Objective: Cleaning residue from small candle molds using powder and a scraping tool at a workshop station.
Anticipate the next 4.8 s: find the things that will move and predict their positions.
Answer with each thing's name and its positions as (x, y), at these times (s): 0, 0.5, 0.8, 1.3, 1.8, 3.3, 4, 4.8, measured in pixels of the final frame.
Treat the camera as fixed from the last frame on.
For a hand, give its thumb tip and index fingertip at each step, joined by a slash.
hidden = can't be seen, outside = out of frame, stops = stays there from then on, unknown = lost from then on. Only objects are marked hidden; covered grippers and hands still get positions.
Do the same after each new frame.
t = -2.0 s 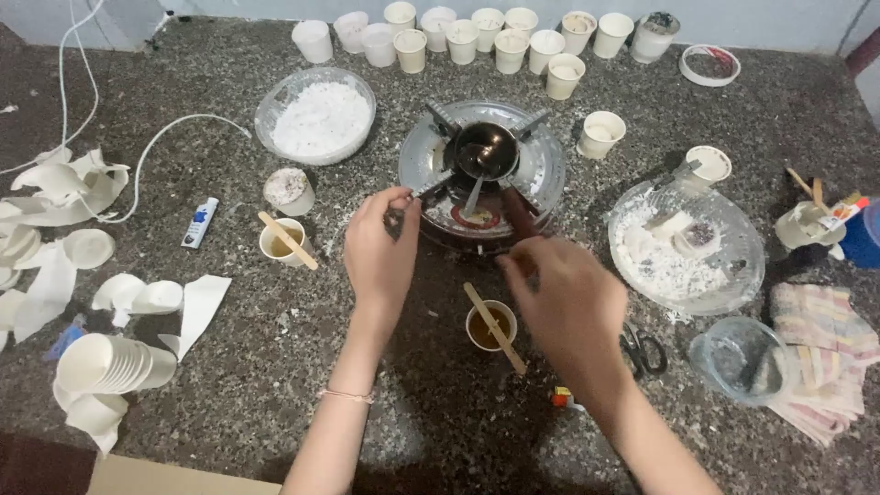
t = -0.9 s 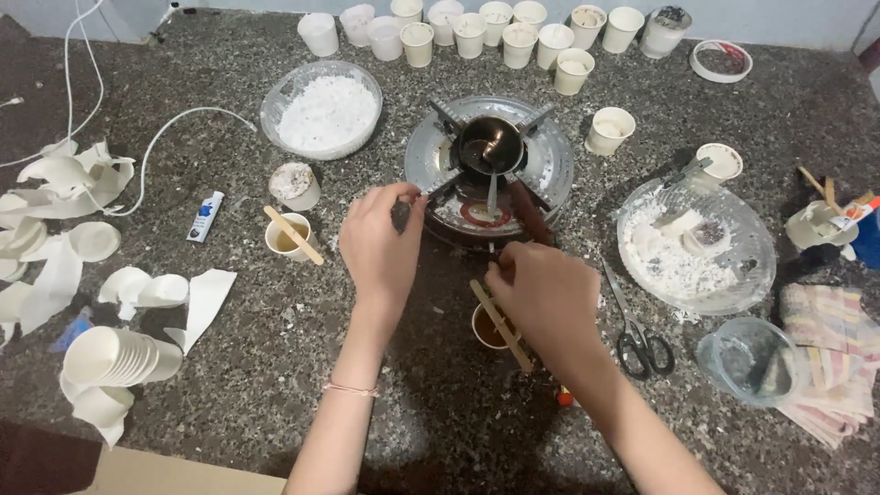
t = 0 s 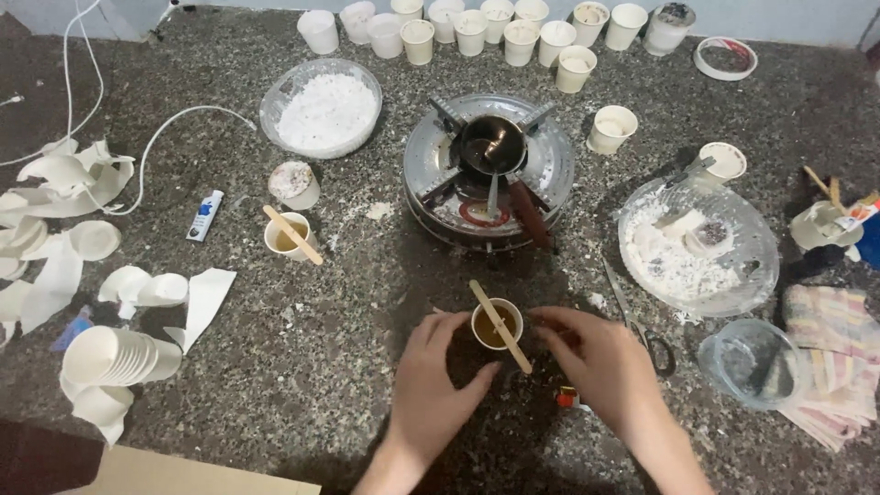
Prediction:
paper cup of wax with wooden stick: (496, 325) (452, 327) (379, 324) (289, 307) (258, 291) (272, 284) stops
small black saucepan with wooden handle: (492, 148) (492, 148) (492, 148) (492, 148) (492, 148) (485, 141) (421, 242) (428, 285)
metal spoon: (494, 191) (494, 191) (494, 191) (494, 191) (494, 191) (473, 177) (402, 296) (402, 325)
left hand: (499, 364)/(473, 316) (459, 353)/(432, 322) (388, 355)/(362, 320) (306, 329)/(274, 304) (276, 312)/(237, 291) (486, 281)/(493, 272) (469, 324)/(500, 320) (456, 369)/(479, 372)
right hand: (542, 335)/(530, 312) (475, 333)/(468, 317) (412, 327)/(396, 317) (332, 315)/(310, 302) (302, 324)/(284, 299) (535, 215)/(545, 240) (467, 359)/(471, 335) (623, 368)/(672, 390)

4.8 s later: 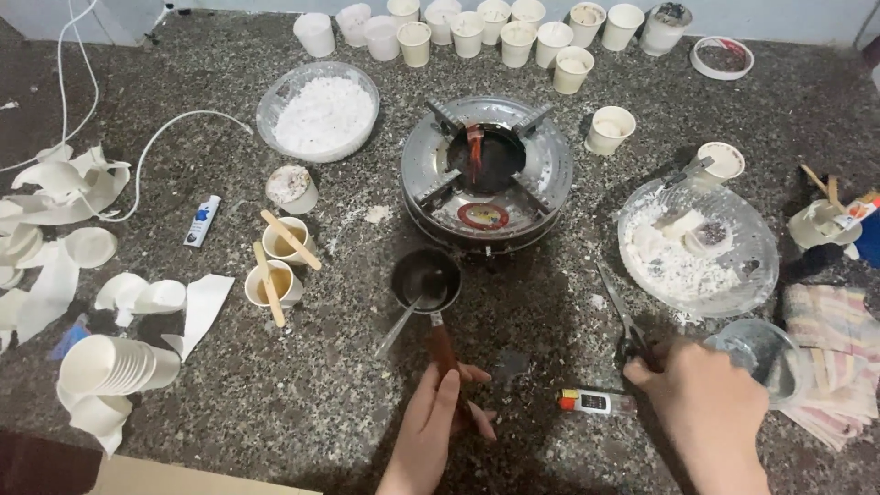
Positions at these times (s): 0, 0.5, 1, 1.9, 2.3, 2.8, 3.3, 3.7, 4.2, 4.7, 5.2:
small black saucepan with wooden handle: (426, 283) (433, 286) (418, 280) (419, 285) (417, 285) (419, 280) (468, 173) (487, 153) stops
metal spoon: (400, 323) (403, 326) (391, 322) (394, 322) (390, 322) (391, 316) (422, 210) (455, 160) (443, 162) (432, 164) (432, 164)
black-handled scissors: (630, 334) (566, 232) (490, 191) (495, 192) (510, 186) (514, 309) (561, 349) (655, 337) (654, 305) (634, 306) (634, 306)
small round white wax candle: (685, 224) (685, 224) (685, 224) (685, 224) (685, 224) (685, 224) (685, 224) (685, 224) (685, 224) (685, 224) (662, 211)
left hand: (455, 367)/(479, 369) (458, 368)/(478, 382) (447, 362)/(472, 368) (445, 364)/(472, 375) (444, 365)/(470, 373) (442, 360)/(468, 370) (471, 267)/(491, 299) (474, 209)/(493, 236) (485, 223)/(461, 213) (478, 242)/(452, 210) (447, 263)/(421, 232)
right hand: (622, 364)/(671, 385) (557, 248)/(583, 235) (484, 205)/(553, 216) (502, 201)/(552, 208) (514, 208)/(561, 239) (513, 330)/(544, 340) (555, 357)/(570, 367) (617, 354)/(633, 351) (602, 319)/(626, 339) (675, 289)/(620, 290) (660, 294)/(624, 294)

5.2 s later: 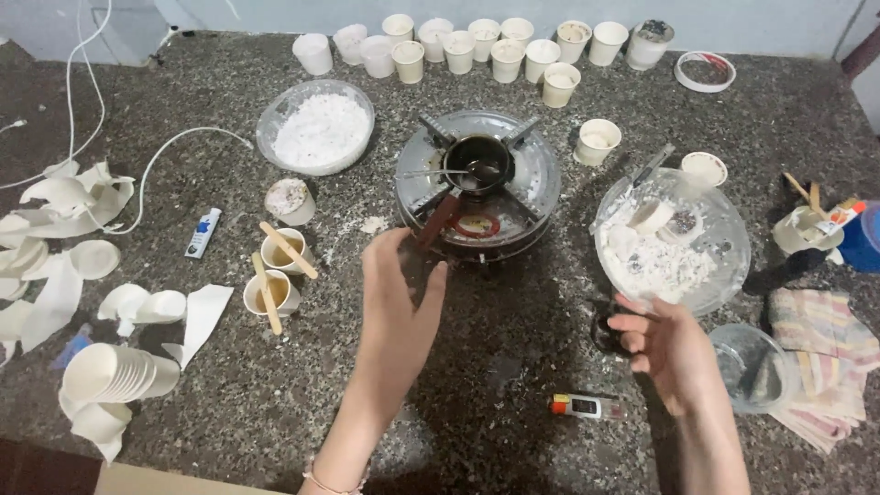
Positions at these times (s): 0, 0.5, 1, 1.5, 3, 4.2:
clear bowl of wax shavings and candle pieces: (672, 242) (522, 357) (487, 357) (491, 354) (509, 255) (511, 270)
slim metal utility knife: (643, 172) (445, 301) (424, 302) (436, 316) (579, 209) (568, 248)
small round white wax candle: (650, 216) (489, 330) (460, 329) (460, 329) (488, 236) hidden
lighter with orange tip: (586, 407) (586, 407) (586, 407) (678, 320) (663, 323) (663, 323)
left hand: (442, 268)/(417, 239) (383, 349)/(391, 345) (442, 374)/(414, 373) (397, 371)/(405, 402) (512, 321)/(443, 216) (474, 268)/(466, 248)
right hand: (652, 297)/(617, 298) (583, 412)/(576, 459) (536, 417)/(522, 451) (617, 326)/(618, 321) (566, 244)/(573, 252) (544, 278)/(568, 289)

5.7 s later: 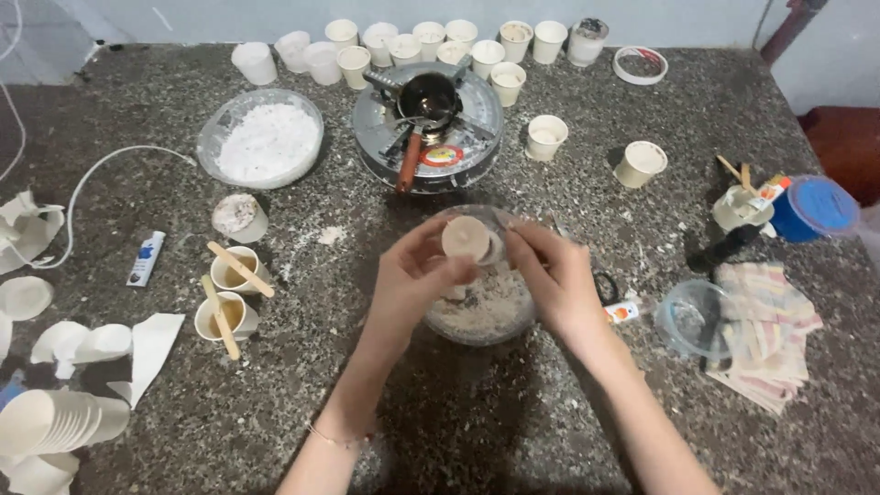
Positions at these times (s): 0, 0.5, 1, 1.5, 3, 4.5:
slim metal utility knife: (509, 234) (498, 258) (480, 259) (487, 259) (474, 271) (488, 261)
small round white wax candle: (465, 239) (448, 240) (443, 237) (449, 246) (443, 243) (449, 250)
left hand: (473, 259)/(459, 218) (462, 264)/(441, 220) (457, 262)/(439, 216) (467, 274)/(443, 224) (460, 268)/(441, 223) (464, 282)/(444, 231)
right hand: (511, 223)/(495, 247) (498, 273)/(489, 242) (494, 281)/(476, 237) (497, 272)/(475, 236) (486, 284)/(467, 239) (497, 273)/(475, 240)

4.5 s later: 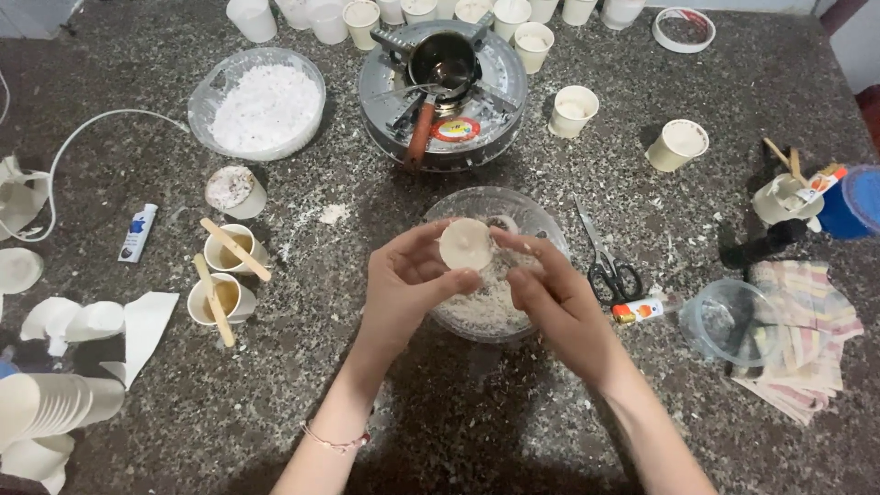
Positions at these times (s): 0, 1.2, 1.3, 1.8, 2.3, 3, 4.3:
slim metal utility knife: (509, 258) (490, 265) (495, 261) (494, 253) (495, 252) (496, 269) (496, 260)
left hand: (481, 282)/(461, 221) (488, 275)/(461, 209) (488, 278)/(462, 213) (482, 276)/(457, 214) (472, 265)/(454, 197) (466, 271)/(452, 217) (467, 276)/(460, 225)

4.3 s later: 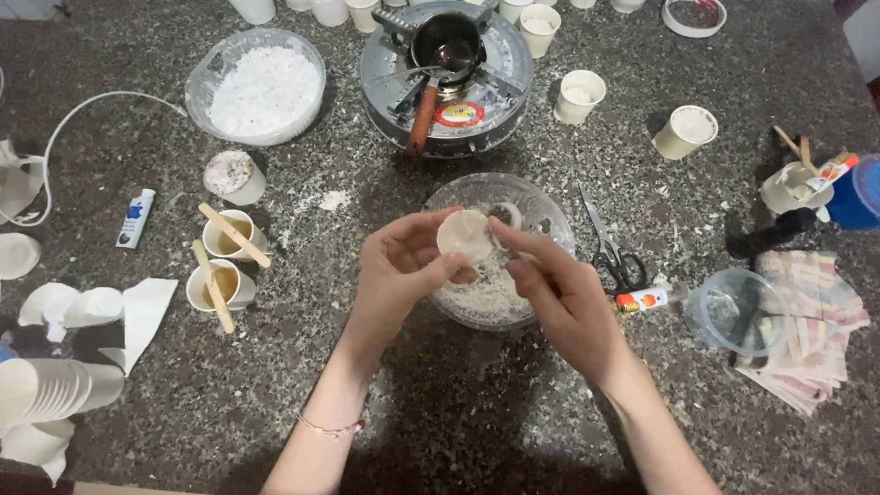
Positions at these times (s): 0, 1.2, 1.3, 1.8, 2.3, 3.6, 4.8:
right hand: (514, 262)/(490, 219) (518, 275)/(493, 230) (512, 269)/(488, 230) (519, 273)/(493, 227) (519, 280)/(492, 231) (514, 263)/(493, 222) (517, 271)/(494, 223)

